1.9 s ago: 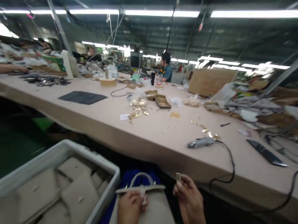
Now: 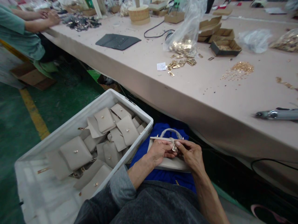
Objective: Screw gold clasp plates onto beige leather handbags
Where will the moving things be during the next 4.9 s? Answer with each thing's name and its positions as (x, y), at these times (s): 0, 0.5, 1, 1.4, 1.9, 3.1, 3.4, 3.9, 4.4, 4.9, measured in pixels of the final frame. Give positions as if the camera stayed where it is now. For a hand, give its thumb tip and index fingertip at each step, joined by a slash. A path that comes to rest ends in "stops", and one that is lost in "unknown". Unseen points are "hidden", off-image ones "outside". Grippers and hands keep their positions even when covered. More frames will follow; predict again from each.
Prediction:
beige leather handbag: (169, 157) (171, 158) (171, 159) (170, 158) (171, 158) (176, 162) (177, 164) (177, 166) stops
gold clasp plate: (175, 147) (178, 146) (176, 151) (175, 152) (175, 154) (180, 147) (180, 148) (181, 150) stops
left hand: (177, 146)/(175, 148) (179, 147)/(176, 150) (177, 152)/(176, 154) (175, 152)/(175, 155) (174, 152)/(175, 155) (181, 147)/(182, 152) (181, 145)/(181, 154) (183, 147)/(181, 157) (181, 147)/(180, 156) (180, 149)/(179, 159)
right hand: (176, 142)/(175, 141) (181, 142)/(180, 142) (175, 145)/(173, 146) (173, 146)/(175, 148) (175, 147)/(177, 156) (183, 142)/(181, 144) (183, 144)/(181, 143) (183, 146)/(181, 146) (183, 147)/(181, 144) (182, 148)/(182, 149)

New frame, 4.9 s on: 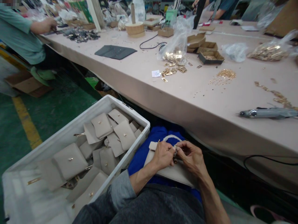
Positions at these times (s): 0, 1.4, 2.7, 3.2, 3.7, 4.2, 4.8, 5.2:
gold clasp plate: (175, 151) (174, 152) (173, 153) stops
left hand: (175, 149)/(174, 158) (173, 148)/(177, 151) (172, 150)/(177, 153) (173, 151)/(174, 153) (171, 151)/(172, 152) (173, 152)/(173, 152) (172, 150)/(172, 154) (171, 160)/(173, 154)
right hand: (176, 147)/(177, 149) (176, 149)/(175, 150) (173, 152)/(174, 152) (172, 150)/(173, 151) (170, 150)/(173, 151) (172, 151)/(173, 152) (173, 150)/(174, 153) (175, 150)/(176, 151)

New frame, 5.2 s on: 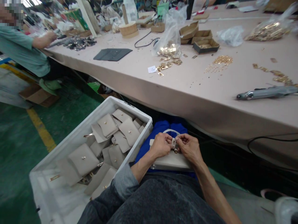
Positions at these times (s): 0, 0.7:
right hand: (175, 138)/(177, 139) (172, 146)/(172, 139)

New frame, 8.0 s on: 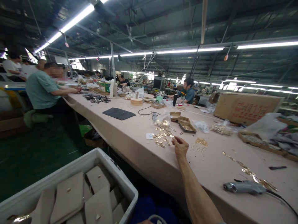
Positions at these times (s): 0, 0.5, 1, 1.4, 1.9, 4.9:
gold clasp plate: (172, 137) (170, 214) outside outside outside hidden
right hand: (174, 136)/(175, 136) (170, 206)/(168, 205) (168, 221)/(167, 221) (168, 223)/(168, 223) outside (172, 141)/(173, 144)

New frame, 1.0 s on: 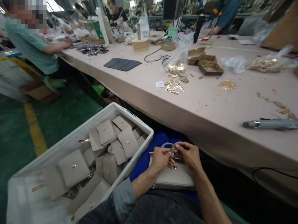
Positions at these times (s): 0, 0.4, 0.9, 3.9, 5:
beige leather handbag: (171, 171) (173, 171) (172, 171) (173, 155) (173, 169)
gold clasp plate: hidden hidden hidden (186, 85) (173, 148)
left hand: (176, 151)/(177, 153) (175, 152)/(178, 153) (174, 152)/(178, 153) (174, 150)/(171, 151) (175, 149)/(177, 150)
right hand: (177, 145)/(176, 145) (176, 146)/(176, 146) (174, 146)/(174, 147) (186, 82)/(187, 88) (175, 146)/(175, 145)

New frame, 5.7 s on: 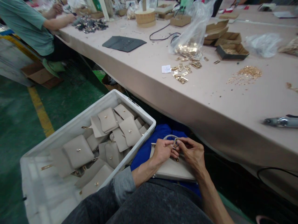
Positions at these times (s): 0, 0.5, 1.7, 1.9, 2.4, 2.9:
right hand: (178, 141)/(177, 140) (178, 140)/(177, 139) (179, 142)/(177, 141) (179, 141)/(177, 139) (177, 148)/(174, 140) (177, 148)/(174, 139)

